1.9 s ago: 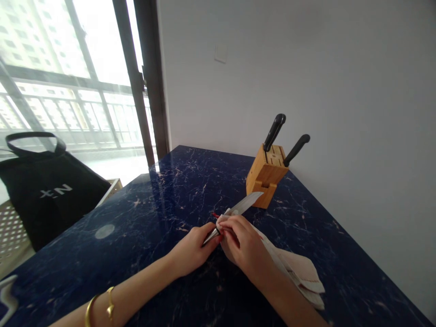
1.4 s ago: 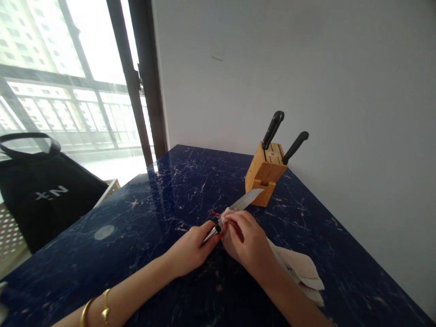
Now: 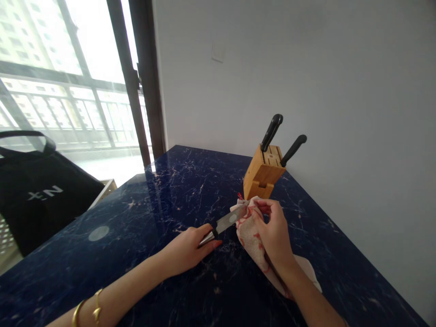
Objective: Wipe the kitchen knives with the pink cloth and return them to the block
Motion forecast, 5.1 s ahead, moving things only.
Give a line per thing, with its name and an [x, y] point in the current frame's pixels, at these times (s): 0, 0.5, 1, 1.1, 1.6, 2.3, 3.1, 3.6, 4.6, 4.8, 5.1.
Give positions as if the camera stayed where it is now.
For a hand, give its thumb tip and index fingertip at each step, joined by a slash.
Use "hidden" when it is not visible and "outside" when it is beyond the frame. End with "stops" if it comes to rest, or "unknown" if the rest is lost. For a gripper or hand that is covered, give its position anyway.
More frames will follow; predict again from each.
pink cloth with red pattern: [260, 253] [255, 252] [264, 250] [261, 254] [261, 257] [259, 255] [260, 260] [263, 258] [267, 252] [271, 251] [273, 251]
right hand: [256, 207]/[259, 202] [252, 209]/[253, 206] [260, 207]/[259, 201] [253, 210]/[250, 206] [251, 210]/[256, 204] [252, 209]/[253, 209] [248, 214]/[242, 211] [251, 209]/[245, 211] [265, 205]/[263, 205] stops

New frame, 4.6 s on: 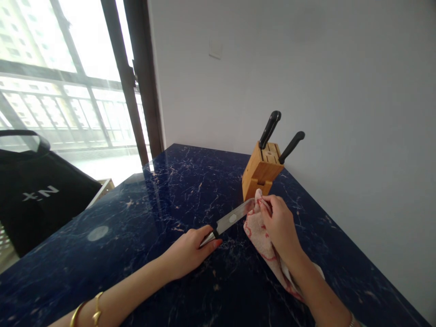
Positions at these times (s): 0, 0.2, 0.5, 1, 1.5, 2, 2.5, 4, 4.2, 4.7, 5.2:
steel kitchen knife with black handle: [230, 218] [231, 219] [232, 219] [233, 220] [232, 218] [232, 218] [232, 218] [231, 215] [228, 214] [230, 217] [234, 210]
pink cloth with red pattern: [266, 248] [271, 247] [272, 247] [269, 249] [268, 249] [268, 249] [271, 248] [265, 251] [262, 258] [259, 257] [290, 262]
right hand: [264, 201]/[262, 202] [266, 200]/[264, 201] [267, 200]/[265, 201] [266, 203]/[264, 206] [262, 204]/[261, 204] [262, 204]/[261, 208] [265, 203]/[264, 205] [255, 207]/[252, 210] [250, 210]/[246, 210] [244, 213]/[239, 207] [230, 223]/[222, 217]

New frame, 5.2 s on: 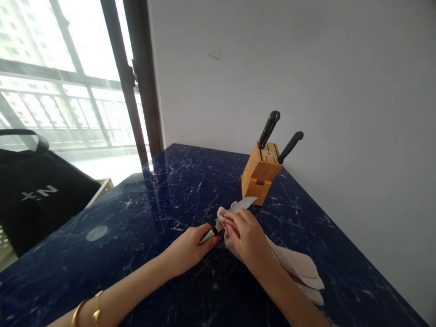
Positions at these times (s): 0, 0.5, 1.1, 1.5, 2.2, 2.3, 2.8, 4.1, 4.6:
left hand: [219, 238]/[212, 245] [219, 238]/[212, 244] [218, 235]/[216, 240] [217, 237]/[216, 239] [216, 237]/[213, 242] [217, 237]/[214, 242] [217, 237]/[213, 242] [218, 239]/[214, 243] [219, 241]/[216, 234]
right hand: [227, 224]/[220, 217] [226, 224]/[218, 213] [223, 229]/[216, 224] [218, 233]/[216, 226] [225, 228]/[218, 228] [225, 227]/[219, 228] [223, 226]/[219, 230] [225, 228]/[221, 235] [223, 230]/[216, 228]

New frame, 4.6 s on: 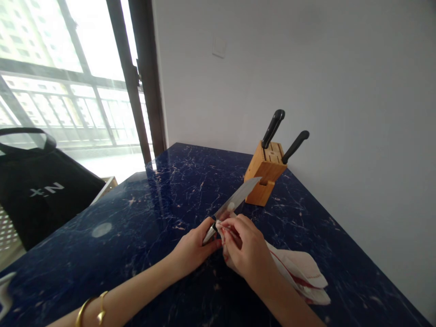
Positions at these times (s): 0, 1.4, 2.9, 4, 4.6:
steel kitchen knife with black handle: [231, 203] [224, 195] [224, 194] [228, 197] [218, 190]
left hand: [221, 241]/[218, 233] [218, 237]/[217, 222] [218, 236]/[217, 221] [219, 238]/[219, 223] [207, 215]/[213, 222]
right hand: [226, 230]/[219, 227] [226, 232]/[216, 224] [226, 230]/[216, 222] [227, 229]/[218, 224] [233, 221]/[227, 217]

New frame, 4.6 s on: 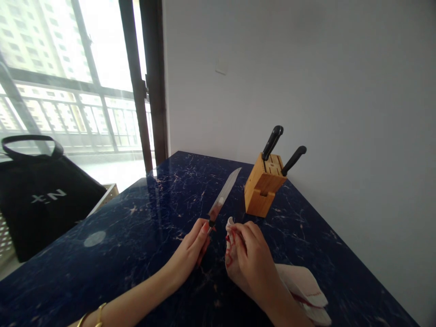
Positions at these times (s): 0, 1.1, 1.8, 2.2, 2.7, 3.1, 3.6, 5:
steel kitchen knife with black handle: [220, 201] [235, 218] [235, 217] [233, 218] [232, 218] [230, 218] [234, 224] [235, 222]
left hand: [209, 227]/[214, 234] [223, 246]/[219, 249] [223, 247]/[215, 248] [222, 246]/[215, 247] [221, 247]/[214, 246] [220, 246]/[212, 244] [218, 250]/[214, 250] [219, 251]/[214, 250]
right hand: [235, 234]/[229, 229] [247, 229]/[240, 219] [231, 237]/[224, 232] [230, 238]/[222, 234] [235, 236]/[226, 233] [236, 236]/[227, 232] [236, 234]/[230, 228] [232, 240]/[224, 237]

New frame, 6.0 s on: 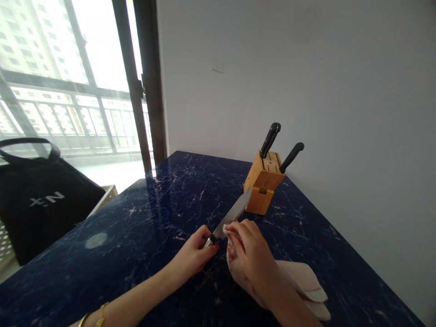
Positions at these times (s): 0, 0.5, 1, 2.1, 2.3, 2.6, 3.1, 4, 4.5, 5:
steel kitchen knife with black handle: [230, 216] [232, 221] [236, 223] [231, 220] [231, 218] [228, 216] [228, 216] [231, 218] [232, 224] [234, 224]
pink cloth with red pattern: [290, 278] [259, 283] [291, 278] [258, 283] [285, 277] [288, 276] [290, 277] [288, 277] [257, 284] [290, 279]
right hand: [236, 233]/[226, 229] [237, 230]/[230, 225] [232, 235]/[225, 228] [237, 230]/[231, 225] [229, 239]/[221, 234] [232, 235]/[224, 230] [233, 233]/[225, 231] [228, 237]/[221, 235] [236, 231]/[231, 228] [232, 233]/[227, 228]

